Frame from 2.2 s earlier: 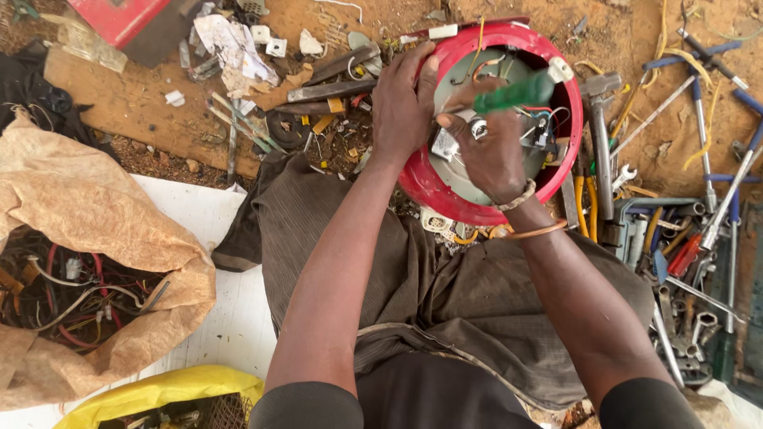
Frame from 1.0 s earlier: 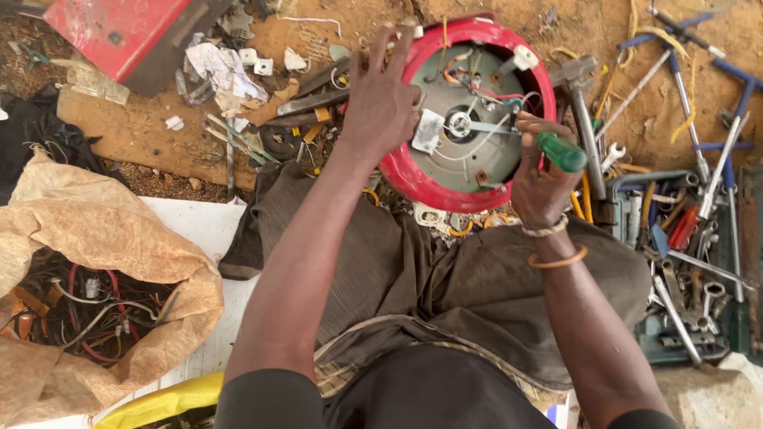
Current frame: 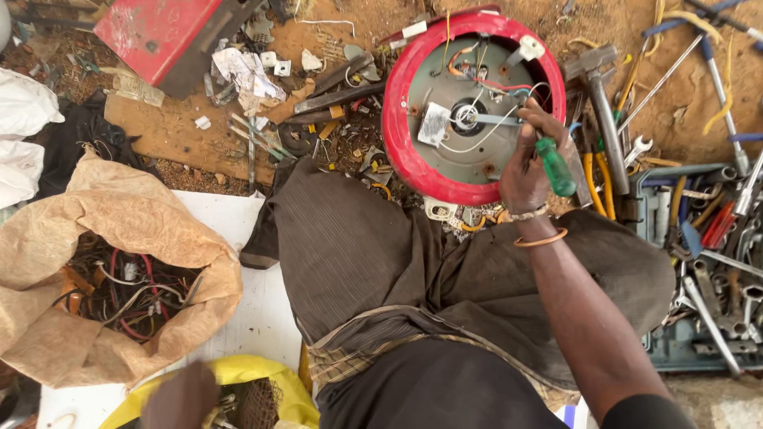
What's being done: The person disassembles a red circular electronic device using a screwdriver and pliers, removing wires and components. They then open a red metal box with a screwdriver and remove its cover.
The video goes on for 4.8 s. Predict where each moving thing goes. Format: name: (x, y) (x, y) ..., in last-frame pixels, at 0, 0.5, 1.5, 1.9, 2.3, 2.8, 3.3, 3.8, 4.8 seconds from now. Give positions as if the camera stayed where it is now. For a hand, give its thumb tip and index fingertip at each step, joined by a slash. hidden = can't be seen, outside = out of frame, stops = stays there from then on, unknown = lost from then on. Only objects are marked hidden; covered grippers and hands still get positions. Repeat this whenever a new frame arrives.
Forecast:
green-handled screwdriver: (551, 161) (532, 125) (513, 109) (500, 121) (502, 118) (512, 120) (495, 109) (511, 116) (505, 106)
left hand: (213, 364)/(207, 368) (425, 160)/(425, 145) (458, 132)/(459, 126) (460, 138)/(469, 133) (469, 143)/(473, 132) (480, 143)/(480, 127) (479, 134)/(482, 116) (480, 137)/(480, 117) (473, 135)/(477, 117)
right hand: (524, 124)/(530, 118) (481, 129)/(494, 127) (455, 120)/(472, 113) (571, 75)/(532, 111) (532, 87)/(515, 120) (517, 66)/(502, 112) (478, 93)/(498, 90) (512, 122)/(539, 96) (534, 118)/(500, 103)

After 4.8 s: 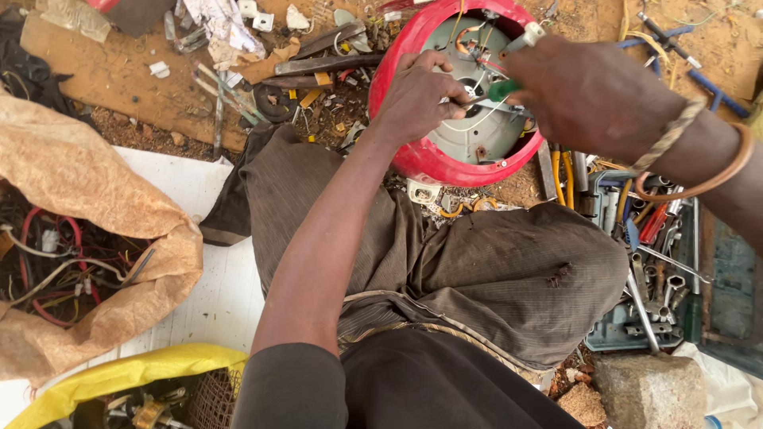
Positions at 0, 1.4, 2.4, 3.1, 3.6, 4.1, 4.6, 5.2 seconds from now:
green-handled screwdriver: (501, 92) (502, 91) (636, 137) (579, 194) (567, 193) (568, 194) (568, 195) (468, 222)
left hand: (460, 120)/(466, 103) (458, 118)/(462, 100) (433, 114)/(435, 106) (436, 114)/(432, 105) (427, 127)/(428, 125) (437, 127)/(437, 118) (164, 283)/(160, 284) (427, 144)/(433, 108)
right hand: (534, 103)/(504, 85) (505, 94)/(523, 67) (574, 126)/(590, 124) (541, 191)/(544, 188) (531, 190)/(533, 187) (530, 190)/(532, 186) (539, 186)/(534, 184) (452, 234)/(440, 220)

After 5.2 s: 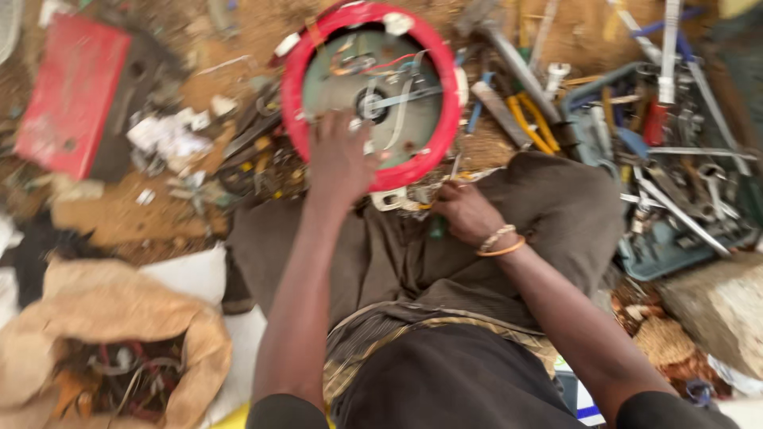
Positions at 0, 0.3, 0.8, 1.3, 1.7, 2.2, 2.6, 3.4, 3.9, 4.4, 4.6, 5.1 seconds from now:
green-handled screwdriver: (442, 210) (431, 208) (419, 196) stops
small silver metal component: (352, 151) (348, 156) (340, 164) (323, 167) (330, 167) (346, 169) (351, 168) (347, 167) (351, 159) (353, 137) (362, 144) (359, 129)
blue-handled snips: (479, 98) (479, 98) (479, 98) (479, 98) (479, 98) (479, 98) (479, 98) (472, 64) (492, 76) (569, 132) (537, 166) (440, 181)
steel hammer: (507, 57) (507, 57) (507, 57) (507, 57) (507, 57) (507, 57) (507, 57) (503, 51) (516, 41) stops
left hand: (377, 155)/(367, 121) (364, 147)/(359, 143) (354, 138)/(345, 139) (346, 139)/(335, 140) (350, 138)/(340, 141) (359, 143)/(350, 142) (361, 141)/(351, 142) (360, 139)/(349, 140) (360, 133)/(351, 134) (375, 140)/(353, 112) (379, 156)/(357, 108) (379, 145)/(330, 96)
right hand: (451, 219)/(433, 211) (452, 205)/(438, 183) (514, 96)/(532, 86) (508, 100)/(515, 89) (464, 95)/(476, 83) (470, 95)/(484, 92) (466, 91)/(485, 83) (474, 98)/(500, 77) (499, 77)/(498, 76) (566, 194)/(549, 137) (503, 224)/(477, 161) (446, 227)/(443, 182)

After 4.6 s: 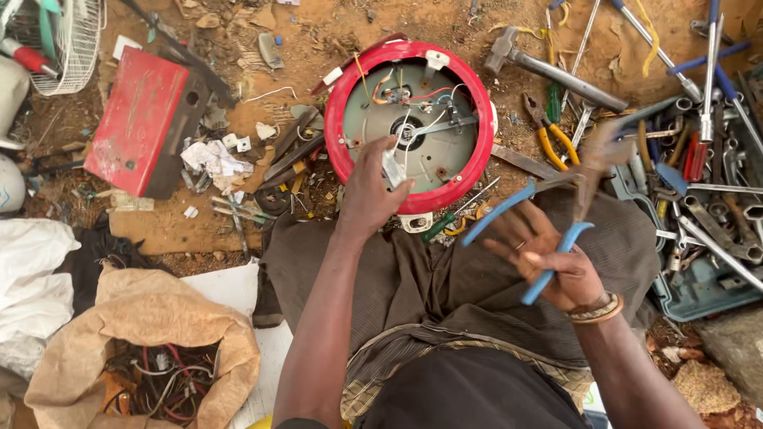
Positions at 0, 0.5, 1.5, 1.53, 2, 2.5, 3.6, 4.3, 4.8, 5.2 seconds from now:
small silver metal component: (392, 169) (387, 156) (395, 158) (394, 157) (391, 159) (397, 160) (385, 168) (444, 229) (455, 236) (463, 227)
blue-handled snips: (566, 205) (465, 211) (459, 219) (458, 219) (457, 216) (447, 213) (452, 221) (451, 205) stops
left hand: (408, 183)/(389, 138) (409, 173)/(365, 127) (416, 177)/(374, 123) (415, 178)/(373, 123) (410, 182)/(368, 122) (411, 184)/(375, 125) (402, 189)/(359, 139) (457, 261)/(441, 198) (460, 258)/(441, 212) (453, 260)/(421, 217)
right hand: (530, 258)/(505, 192) (472, 255)/(471, 209) (465, 251)/(460, 219) (464, 252)/(458, 220) (460, 249)/(460, 210) (449, 236)/(452, 238) (456, 247)/(444, 229) (458, 233)/(457, 186) (464, 221)/(458, 205) (480, 233)/(473, 209)

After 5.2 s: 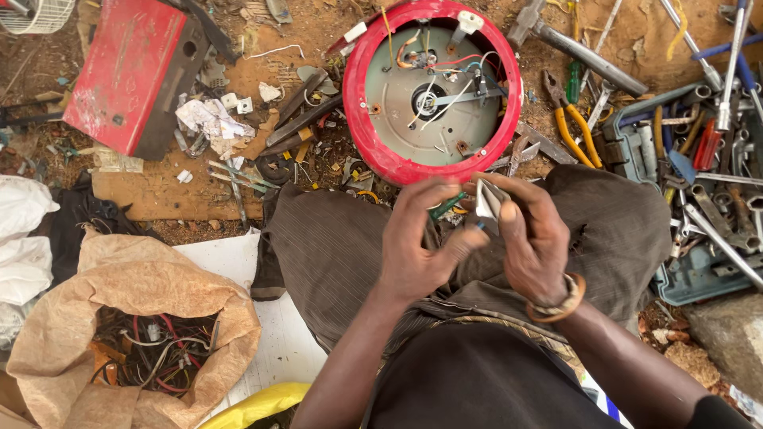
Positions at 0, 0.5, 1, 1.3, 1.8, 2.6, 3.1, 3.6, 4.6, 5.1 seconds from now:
small silver metal component: (488, 203) (493, 199) (473, 210) (471, 208) (510, 172) (521, 164) (541, 163) (516, 171) outside hidden
small metal plate with tab: hidden hidden hidden hidden (440, 203) (421, 199) hidden hidden hidden hidden
left hand: (477, 236)/(447, 190) (477, 227)/(476, 206) (455, 215)/(456, 206) (454, 215)/(450, 210) (413, 201)/(419, 198) (411, 196)/(407, 189) outside (382, 206)/(375, 178) (404, 254)/(403, 245) (417, 116)/(396, 93)
right hand: (507, 210)/(499, 185) (471, 238)/(504, 171) (480, 212)/(470, 205) (473, 222)/(476, 208) (525, 177)/(500, 173) (502, 172)/(502, 162) (534, 160)/(530, 161) (507, 151)/(491, 155) (480, 217)/(468, 211) (486, 220)/(491, 206)

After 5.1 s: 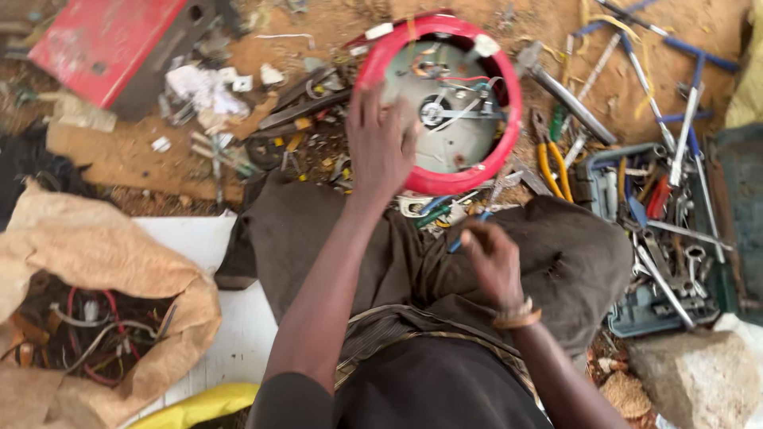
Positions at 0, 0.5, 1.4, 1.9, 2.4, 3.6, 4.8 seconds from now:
red circular appliance: (438, 105) (430, 109) (426, 109) (437, 108) (436, 109) (438, 107) (421, 107)
green screwdriver with yellow shaft: (560, 101) (560, 101) (547, 107) (558, 145) (487, 184) (482, 123) (599, 102)
left hand: (419, 124)/(403, 99) (428, 138)/(416, 117) (392, 111)/(391, 101) (411, 102)/(388, 82) (421, 113)/(408, 110) (412, 114)/(411, 104) (394, 117)/(394, 112)
right hand: (465, 236)/(470, 224) (500, 122)/(518, 107) (531, 132)/(550, 133) (567, 157)/(561, 170) (497, 210)/(500, 191) (484, 132)/(497, 122) (599, 111)/(600, 106)

